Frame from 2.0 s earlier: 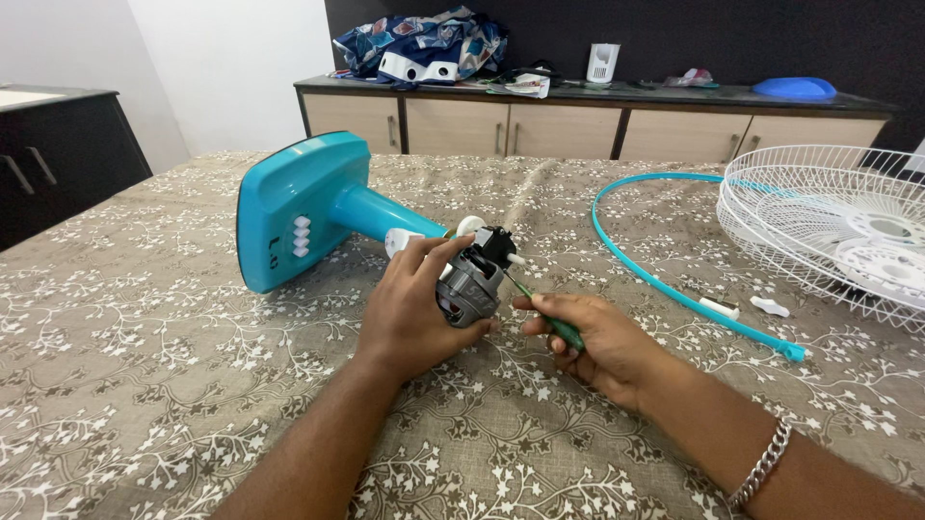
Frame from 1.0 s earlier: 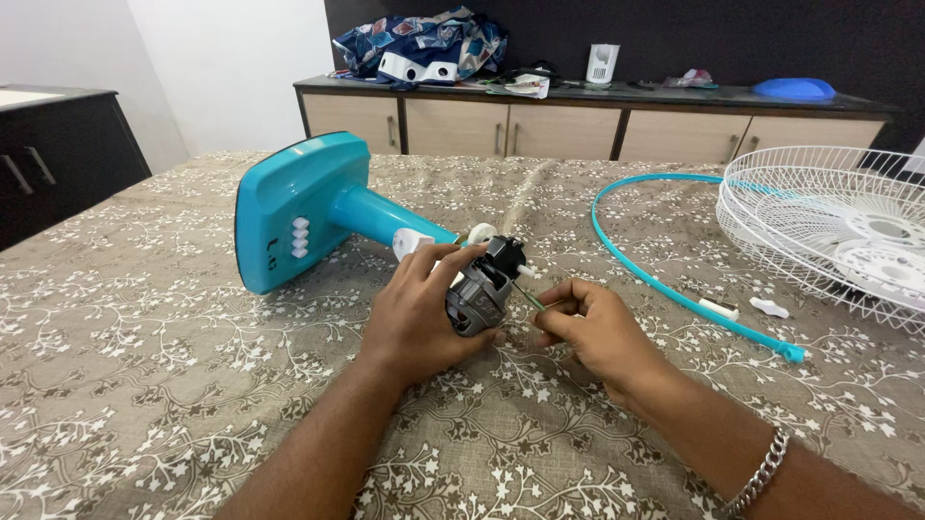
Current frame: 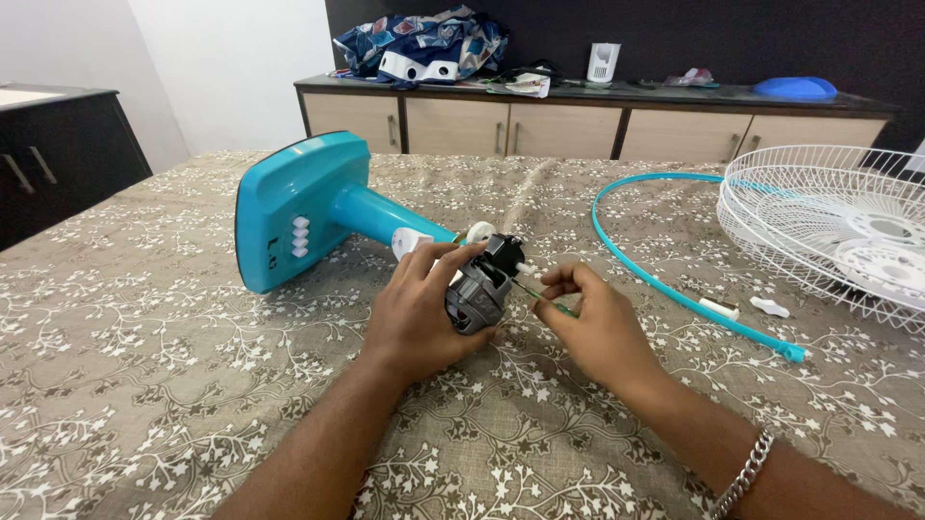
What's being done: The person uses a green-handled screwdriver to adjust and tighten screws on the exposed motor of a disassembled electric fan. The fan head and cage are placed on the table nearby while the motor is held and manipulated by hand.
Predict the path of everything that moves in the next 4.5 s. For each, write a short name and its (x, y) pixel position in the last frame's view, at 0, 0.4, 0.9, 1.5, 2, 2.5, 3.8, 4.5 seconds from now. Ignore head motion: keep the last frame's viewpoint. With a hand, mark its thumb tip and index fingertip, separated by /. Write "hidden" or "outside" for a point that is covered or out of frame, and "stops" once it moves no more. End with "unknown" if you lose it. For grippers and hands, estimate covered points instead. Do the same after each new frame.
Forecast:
right hand: (542, 308)/(548, 291) (536, 314)/(533, 327) (538, 308)/(533, 306) (537, 311)/(535, 296) (530, 308)/(533, 292) (527, 306)/(549, 295) (541, 292)/(514, 306) (541, 303)/(519, 318)

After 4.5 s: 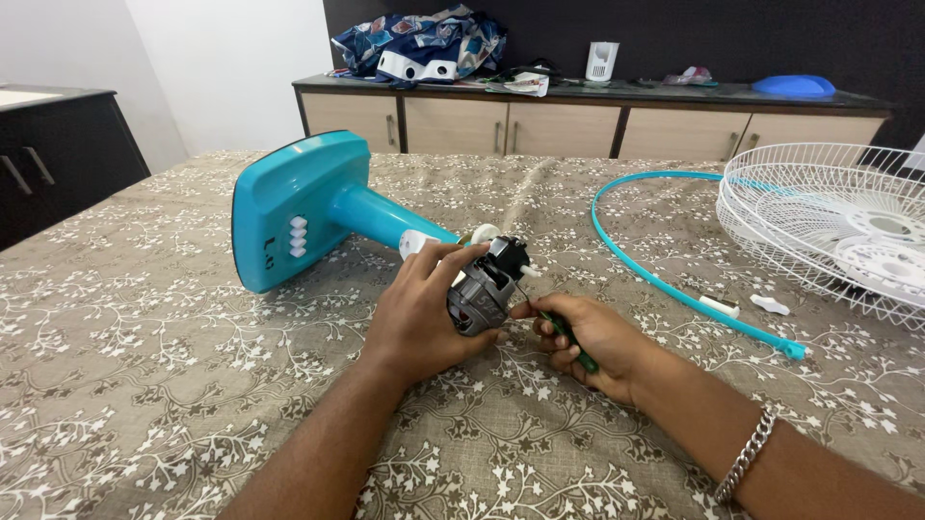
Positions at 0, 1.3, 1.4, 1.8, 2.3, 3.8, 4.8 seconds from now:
green-handled screwdriver: (556, 322) (550, 319) (544, 312) (546, 314) (539, 307) (540, 306) (546, 305)
right hand: (543, 301)/(520, 316) (541, 301)/(528, 312) (542, 306)/(531, 299) (541, 300)/(544, 299) (529, 317)/(533, 314) (533, 308)/(546, 297) (536, 309)/(525, 312)

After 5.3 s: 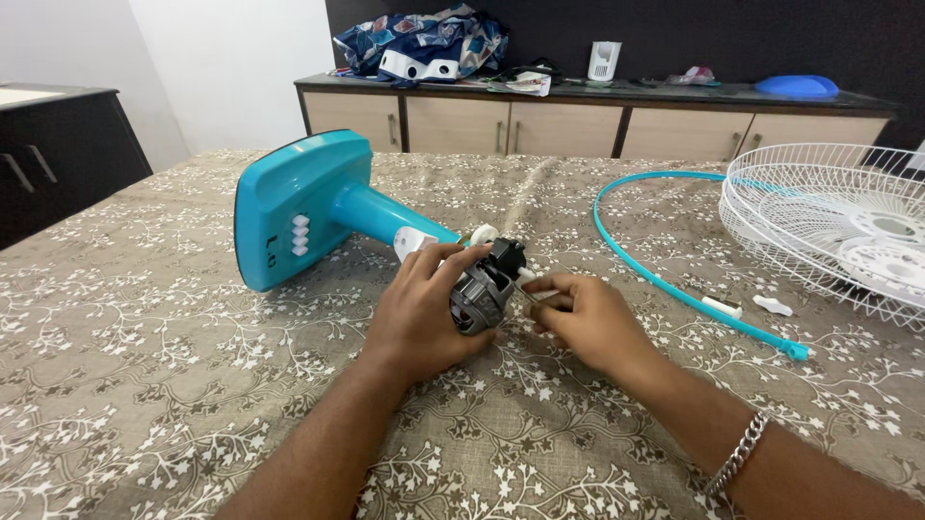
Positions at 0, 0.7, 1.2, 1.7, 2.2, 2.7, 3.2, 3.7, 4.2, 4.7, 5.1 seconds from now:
green-handled screwdriver: (546, 305) (516, 281) (531, 313) (514, 283) (531, 302) (513, 285) stops
exposed fan motor on teal stand: (483, 289) (464, 282) (459, 276) (457, 274) (460, 278) (462, 278) (464, 281) stops
left hand: (490, 338)/(484, 245) (477, 328)/(460, 240) (474, 324)/(454, 234) (473, 321)/(451, 233) (473, 328)/(455, 236) (472, 324)/(457, 237) (475, 330)/(459, 240) stops
right hand: (534, 309)/(527, 295) (516, 288)/(519, 274) (508, 296)/(511, 293) (518, 283)/(501, 305) (513, 283)/(494, 306) (517, 281)/(502, 296) (515, 285)/(505, 296) (516, 280)/(510, 299) (514, 279)/(514, 296) (509, 297)/(512, 294) (520, 287)/(510, 303)

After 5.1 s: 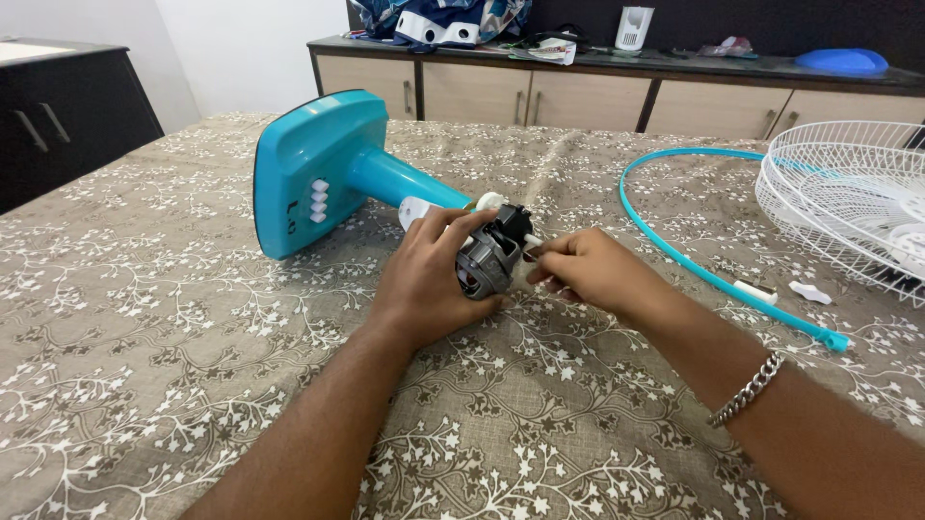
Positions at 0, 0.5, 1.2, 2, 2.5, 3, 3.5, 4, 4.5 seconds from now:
green-handled screwdriver: (536, 260) (542, 251) (531, 247) (530, 244) (529, 245) (529, 245) (525, 247) (524, 244) (527, 255)
exposed fan motor on teal stand: (490, 256) (471, 234) (473, 226) (475, 225) (475, 227) (474, 225) (475, 227) (475, 226) (481, 231)
left hand: (497, 307)/(488, 212) (503, 282)/(459, 189) (511, 280)/(452, 183) (517, 277)/(455, 181) (520, 283)/(456, 183) (518, 276)/(454, 182) (517, 280)/(456, 181) (518, 274)/(455, 178) (520, 282)/(459, 185)
right hand: (542, 261)/(529, 278) (544, 252)/(530, 248) (531, 237)/(518, 249) (529, 237)/(515, 246) (531, 235)/(517, 247) (530, 238)/(514, 247) (530, 243)/(516, 253) (534, 235)/(512, 242) (532, 234)/(515, 246)

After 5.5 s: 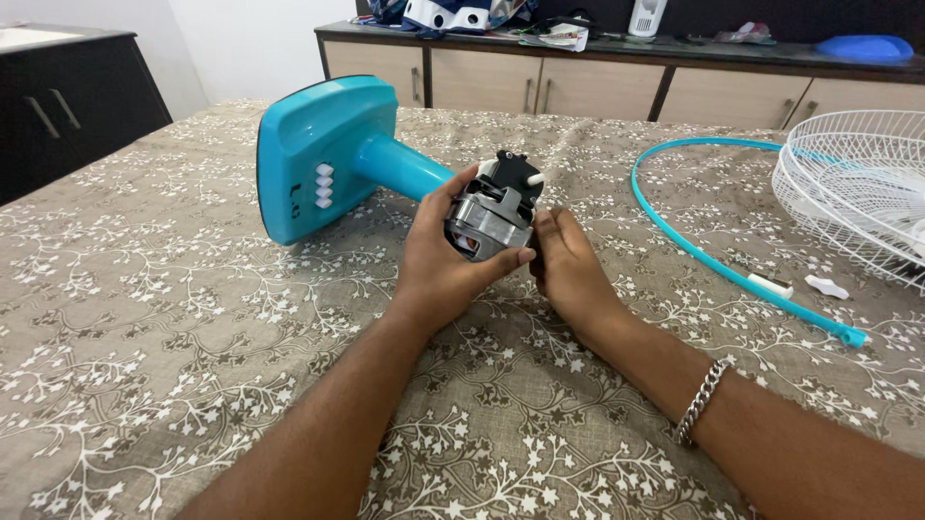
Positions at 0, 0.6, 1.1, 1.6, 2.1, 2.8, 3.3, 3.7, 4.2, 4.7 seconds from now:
green-handled screwdriver: hidden (609, 252) (604, 281) (591, 263) (582, 270) (578, 270) (579, 269) (582, 267) (578, 260) (578, 248)
exposed fan motor on teal stand: (491, 212) (504, 256) (507, 263) (491, 265) stops
left hand: (531, 263)/(471, 169) (509, 319)/(513, 207) (542, 256)/(513, 204) (539, 233)/(537, 227) (537, 247)/(547, 231) stops
right hand: (550, 210)/(532, 227) (599, 217)/(581, 214) (592, 245)/(565, 239) (587, 249)/(560, 258) (580, 253)/(554, 263) (579, 255)/(553, 264) (578, 252)/(555, 261) (578, 249)/(558, 260) (574, 246)/(560, 254) (566, 254)/(562, 239)

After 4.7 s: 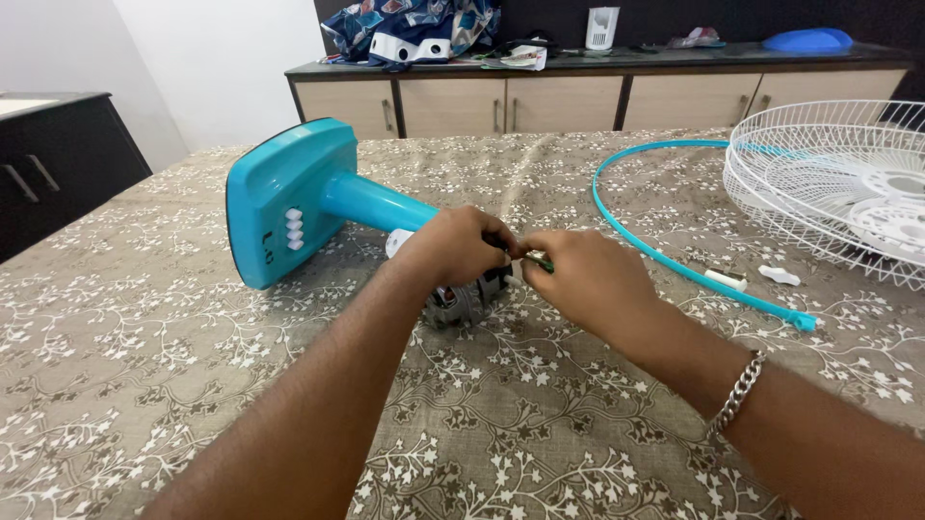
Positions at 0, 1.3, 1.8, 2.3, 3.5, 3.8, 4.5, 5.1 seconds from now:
green-handled screwdriver: (543, 263) (562, 260) (559, 257) (551, 261) (558, 258) (554, 270) (555, 263) (550, 261)
right hand: (532, 270)/(528, 255) (565, 242)/(533, 267) (556, 266)/(554, 266) (553, 252)/(534, 277) (560, 271)/(565, 259) (547, 244)/(550, 286) (534, 265)/(533, 229) (560, 273)/(547, 256)

